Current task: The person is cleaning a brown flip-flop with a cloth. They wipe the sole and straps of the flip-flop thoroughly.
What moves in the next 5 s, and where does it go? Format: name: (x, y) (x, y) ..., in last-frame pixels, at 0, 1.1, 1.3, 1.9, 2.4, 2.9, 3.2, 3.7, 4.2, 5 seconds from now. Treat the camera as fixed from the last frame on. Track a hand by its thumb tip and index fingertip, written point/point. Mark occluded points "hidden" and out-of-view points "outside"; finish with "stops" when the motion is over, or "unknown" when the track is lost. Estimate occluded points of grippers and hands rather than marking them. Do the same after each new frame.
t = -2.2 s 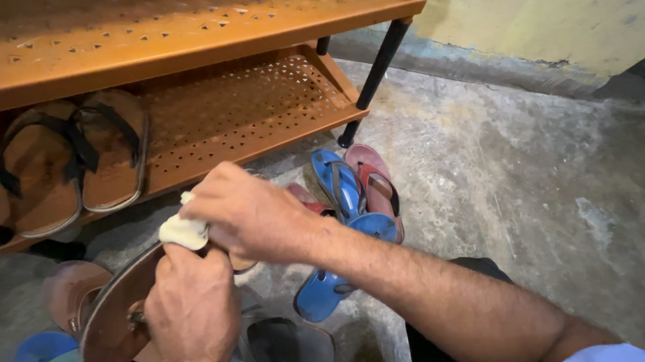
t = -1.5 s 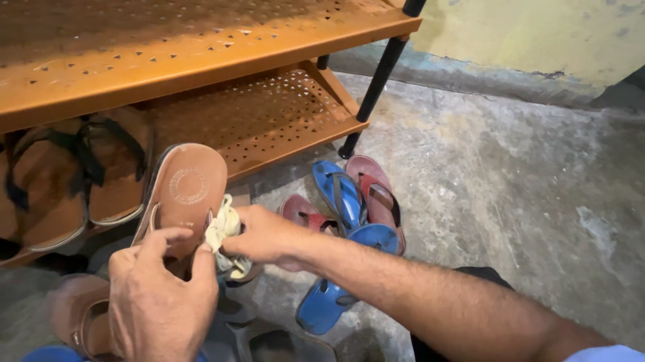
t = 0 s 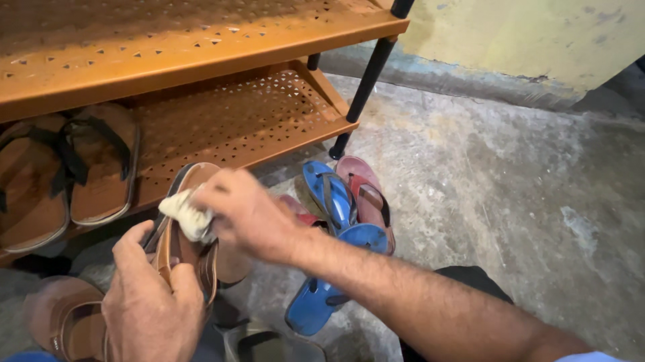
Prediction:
brown leather flip-flop: (183, 246) (168, 255) (177, 220) (205, 232) (194, 231) (154, 232) (146, 236) (143, 233) (183, 275) (168, 258)
pale yellow cloth: (188, 213) (190, 243) (189, 232) (202, 219) (198, 211) (236, 203) (208, 208) (245, 205) (196, 234) (211, 213)
left hand: (179, 259)/(143, 225) (181, 250)/(163, 228) (179, 237)/(165, 220) (193, 244)/(169, 235) (201, 251)/(189, 252) (156, 245)/(157, 244) (165, 243)/(172, 242) (131, 247)/(140, 247) (165, 246)/(166, 239) (161, 242)/(161, 246)
right hand: (210, 225)/(200, 203) (190, 261)/(185, 243) (182, 235)/(174, 238) (221, 189)/(210, 194) (224, 177)/(214, 183) (250, 199)/(252, 189) (211, 227)/(211, 218) (251, 196)/(257, 189) (194, 245)/(197, 227) (213, 221)/(213, 204)

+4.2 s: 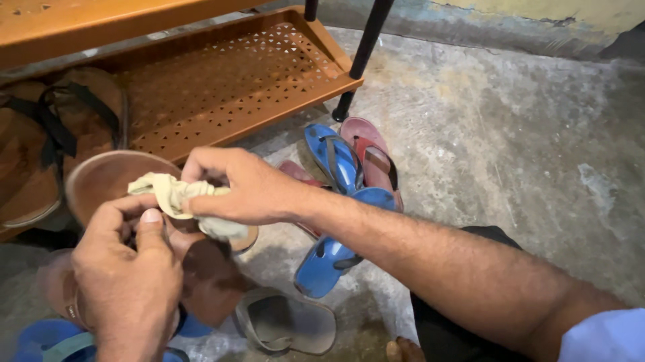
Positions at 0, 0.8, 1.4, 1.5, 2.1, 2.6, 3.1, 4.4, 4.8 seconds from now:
brown leather flip-flop: (176, 241) (161, 224) (191, 230) (193, 230) (167, 222) (183, 224) (184, 235) (129, 202) (123, 215)
pale yellow cloth: (186, 198) (202, 176) (198, 166) (189, 165) (179, 189) (190, 194) (169, 190) (204, 162) (202, 160)
left hand: (154, 212)/(155, 204) (151, 207)/(152, 212) (194, 212)/(188, 210) (195, 211)/(187, 209) (168, 213)/(167, 209) (177, 217)/(168, 210) (194, 231)/(183, 226) (109, 211)/(137, 210) (118, 222)/(124, 221)
right hand: (185, 210)/(187, 191) (204, 184)/(203, 166) (208, 163)/(203, 136) (210, 173)/(192, 149) (207, 213)/(177, 196) (219, 216)/(194, 193) (186, 212)/(192, 197) (205, 177)/(203, 175) (214, 174)/(224, 135)

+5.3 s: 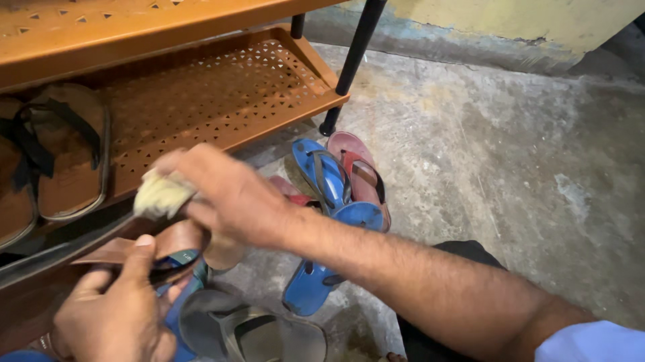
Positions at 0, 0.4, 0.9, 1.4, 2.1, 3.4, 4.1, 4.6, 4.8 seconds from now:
brown leather flip-flop: (106, 251) (107, 227) (100, 226) (105, 211) (100, 230) (69, 252) (78, 258) (81, 251) (77, 252)
pale yellow cloth: (161, 194) (207, 170) (212, 132) (207, 137) (202, 169) (207, 154) (201, 193) (208, 185) (217, 152)
left hand: (142, 234)/(149, 251) (92, 245)/(112, 255) (73, 248)/(98, 244) (77, 236)/(89, 234) (99, 232)/(93, 237) (111, 233)/(121, 235) (120, 235)/(123, 238) stops
right hand: (181, 200)/(159, 177) (229, 180)/(200, 170) (219, 156)/(222, 132) (221, 151)/(224, 131) (214, 182)/(199, 160) (223, 158)/(201, 150) (216, 193)/(195, 173) (217, 194)/(203, 169) (220, 164)/(216, 138)

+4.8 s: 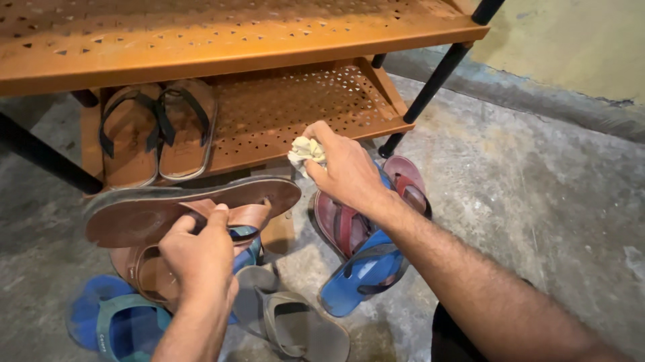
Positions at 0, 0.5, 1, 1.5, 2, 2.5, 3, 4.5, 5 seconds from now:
brown leather flip-flop: (192, 209) (211, 194) (230, 199) (177, 190) (223, 222) (197, 199) (209, 190) (253, 198) (232, 212)
pale yellow cloth: (307, 154) (273, 175) (260, 178) (303, 176) (233, 184) (293, 171) (287, 184) (303, 162) (253, 173)
left hand: (224, 203)/(223, 209) (254, 209)/(236, 206) (270, 220)/(260, 217) (217, 189)/(209, 194) (271, 225)/(260, 218) (225, 201)/(222, 208) (201, 195)/(207, 190) (276, 205)/(284, 222) (273, 208)/(267, 202)
right hand: (308, 164)/(309, 142) (283, 184)/(277, 164) (276, 195)/(259, 168) (303, 185)/(302, 171) (256, 202)/(240, 177) (301, 177)/(291, 161) (280, 188)/(280, 175) (298, 167)/(304, 148) (273, 184)/(249, 159)

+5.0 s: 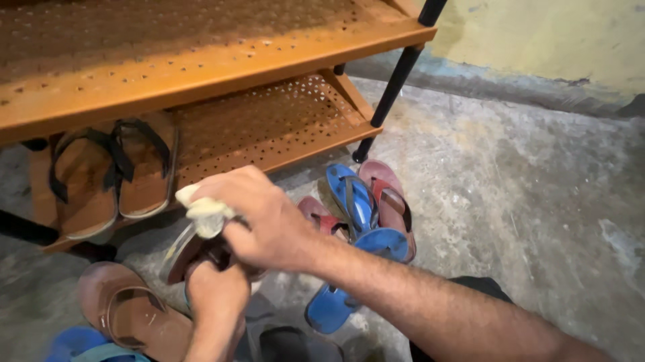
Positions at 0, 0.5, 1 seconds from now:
brown leather flip-flop: (202, 249) (190, 224) (196, 233)
pale yellow cloth: (208, 213) (291, 173) (253, 194)
left hand: (243, 240)/(238, 234) (203, 237)/(221, 232) (226, 239)/(236, 235)
right hand: (230, 222)/(202, 201) (297, 175)/(283, 162) (271, 198)/(243, 185)

